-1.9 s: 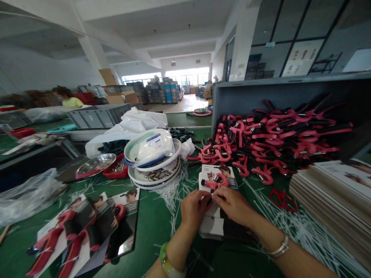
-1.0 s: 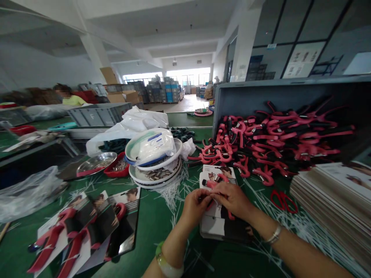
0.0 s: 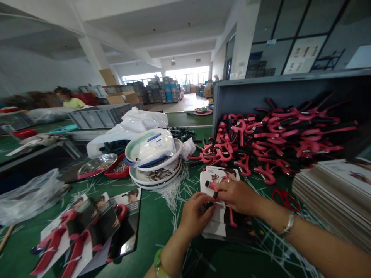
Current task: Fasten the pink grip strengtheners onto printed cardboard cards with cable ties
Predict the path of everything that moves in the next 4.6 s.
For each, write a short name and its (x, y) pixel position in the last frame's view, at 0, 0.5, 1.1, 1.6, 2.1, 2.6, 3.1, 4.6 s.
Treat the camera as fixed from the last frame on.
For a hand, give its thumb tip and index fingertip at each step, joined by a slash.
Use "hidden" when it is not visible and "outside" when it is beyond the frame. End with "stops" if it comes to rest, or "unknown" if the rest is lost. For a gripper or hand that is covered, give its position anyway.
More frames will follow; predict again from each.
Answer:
pink and black grip strengthener: (219, 186) (220, 186) (224, 188) (225, 192) (225, 192) (227, 193) (227, 192) (229, 196)
printed cardboard card: (224, 210) (223, 210) (225, 208) (225, 203) (226, 204) (231, 208) stops
red scissors: (286, 200) (286, 200) (286, 200) (286, 200) (286, 200) (281, 195) (295, 208) (269, 224)
left hand: (212, 206)/(216, 201) (213, 207)/(217, 202) (211, 202)/(214, 196) (209, 203)/(207, 199) (212, 203)/(209, 197) (211, 208)/(215, 206) (224, 197)/(224, 200) (204, 186)/(200, 181)
right hand: (223, 196)/(217, 199) (218, 203)/(220, 207) (218, 196)/(214, 202) (219, 217)/(216, 223) (224, 211)/(223, 220) (272, 195)/(271, 195) (287, 199)/(289, 206) (247, 217)/(244, 217)

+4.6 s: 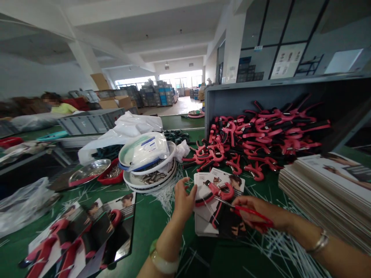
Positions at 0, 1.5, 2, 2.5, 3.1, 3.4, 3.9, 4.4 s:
pink and black grip strengthener: (219, 194) (218, 194) (146, 208) (49, 227) stops
printed cardboard card: (220, 205) (219, 208) (153, 217) (56, 230) stops
red scissors: (250, 215) (248, 189) (273, 192) (275, 193) (280, 195) stops
printed cardboard card: hidden hidden (217, 203) (217, 203) (215, 201) (210, 199) (214, 189) (209, 180)
white cable tie: hidden hidden hidden hidden (253, 173) (251, 171) (240, 179) (237, 181)
left hand: (196, 187)/(193, 182) (199, 200)/(199, 195) unknown
right hand: (234, 211)/(233, 213) (239, 193)/(234, 189) (265, 190)/(262, 185) (256, 185)/(255, 185) (255, 179)/(255, 184) (250, 176)/(252, 179) (232, 178)/(236, 180) (224, 180)/(227, 183)

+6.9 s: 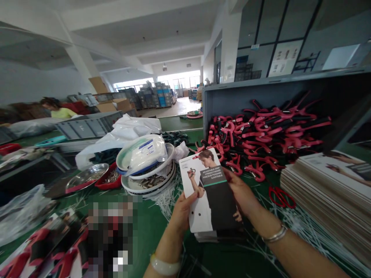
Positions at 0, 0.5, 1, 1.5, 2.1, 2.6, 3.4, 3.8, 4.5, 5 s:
printed cardboard card: (210, 192) (213, 197) (211, 198) (209, 190) (213, 190) (211, 188) (213, 180) (213, 182) (215, 184) (220, 184)
white cable tie: hidden (212, 175) hidden hidden (211, 164) (212, 167) (219, 166) (218, 167) (223, 171) (229, 176)
white cable tie: hidden hidden hidden (257, 178) (239, 180) (228, 211) (236, 210) (222, 200) (199, 190) (200, 187)
left hand: (199, 192)/(199, 191) (206, 194)/(204, 193) (203, 192)/(196, 181) (202, 203)/(196, 186) (205, 203)/(197, 188) (204, 202)/(198, 185) (209, 205)/(201, 184) (207, 193)/(207, 192) (206, 190)/(198, 189) (208, 185)/(202, 184)
right hand: (225, 176)/(221, 165) (213, 174)/(211, 177) (260, 207)/(261, 209) (260, 178)/(262, 182) (236, 173)/(238, 176) (221, 207)/(227, 211) (216, 204)/(224, 207) (211, 199)/(220, 201) (216, 206)/(213, 195) (222, 200)/(221, 190)

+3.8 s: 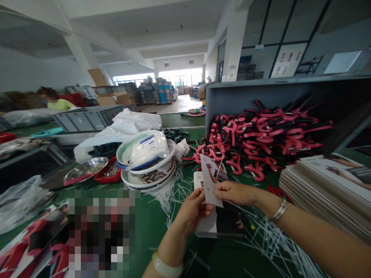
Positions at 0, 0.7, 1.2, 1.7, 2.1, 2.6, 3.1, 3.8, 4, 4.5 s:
printed cardboard card: (214, 180) (217, 182) (222, 181) (222, 181) (226, 181) (235, 179) (234, 180) (222, 187) (220, 190) (220, 189)
white cable tie: (220, 165) (225, 169) (232, 174) (230, 174) (230, 170) hidden hidden (224, 169) stops
white cable tie: (223, 198) (200, 187) (202, 184) hidden hidden hidden hidden (207, 192) stops
left hand: (208, 190)/(208, 189) (208, 187)/(199, 186) (210, 183)/(203, 181) (216, 178)/(217, 179) (216, 179)/(218, 182) (234, 181)/(230, 186) (231, 180)/(227, 185) (214, 193)/(211, 184) (206, 199)/(208, 191) (208, 197)/(208, 191)
right hand: (213, 196)/(221, 198) (218, 203)/(214, 192) (223, 197)/(222, 187) (231, 200)/(225, 190) (242, 203)/(234, 188) (249, 195)/(245, 183) (247, 199)/(244, 186) (229, 208)/(220, 198) (224, 211)/(214, 201) (223, 210)/(212, 201)

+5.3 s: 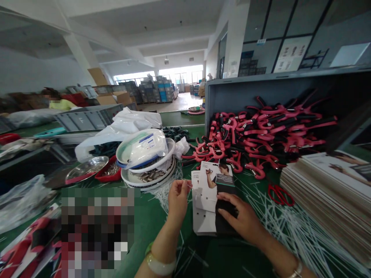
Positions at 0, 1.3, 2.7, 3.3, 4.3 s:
printed cardboard card: (218, 189) (217, 194) (217, 193) (220, 199) (220, 199)
white cable tie: (194, 190) (198, 193) (196, 192) (199, 197) hidden
pink and black grip strengthener: (257, 170) (251, 166) (223, 160) (214, 162) (215, 186)
left hand: (189, 179)/(188, 183) (202, 200)/(198, 186) (201, 193)/(190, 182) (201, 197)/(198, 193) (201, 180)/(199, 177)
right hand: (222, 209)/(217, 197) (249, 152)/(250, 158) (226, 170)/(223, 160) (220, 166)/(216, 160) (222, 192)/(222, 194)

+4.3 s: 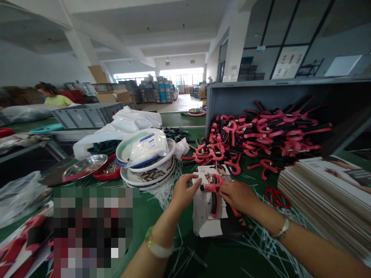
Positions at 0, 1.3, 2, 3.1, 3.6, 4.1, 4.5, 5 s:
white cable tie: hidden hidden hidden hidden hidden hidden (203, 199) (211, 196)
left hand: (202, 180)/(199, 177) (214, 182)/(221, 182) (213, 183)/(221, 182) (215, 189)/(214, 182) (217, 190)/(213, 186) (214, 186)/(215, 182) (201, 200)/(200, 197) (201, 198)/(208, 191)
right hand: (222, 193)/(222, 195) (218, 184)/(218, 188) (217, 184)/(219, 188) (217, 182)/(214, 184) (221, 197)/(218, 201) (226, 204)/(224, 207) (216, 204)/(215, 205) (210, 196)/(210, 200)

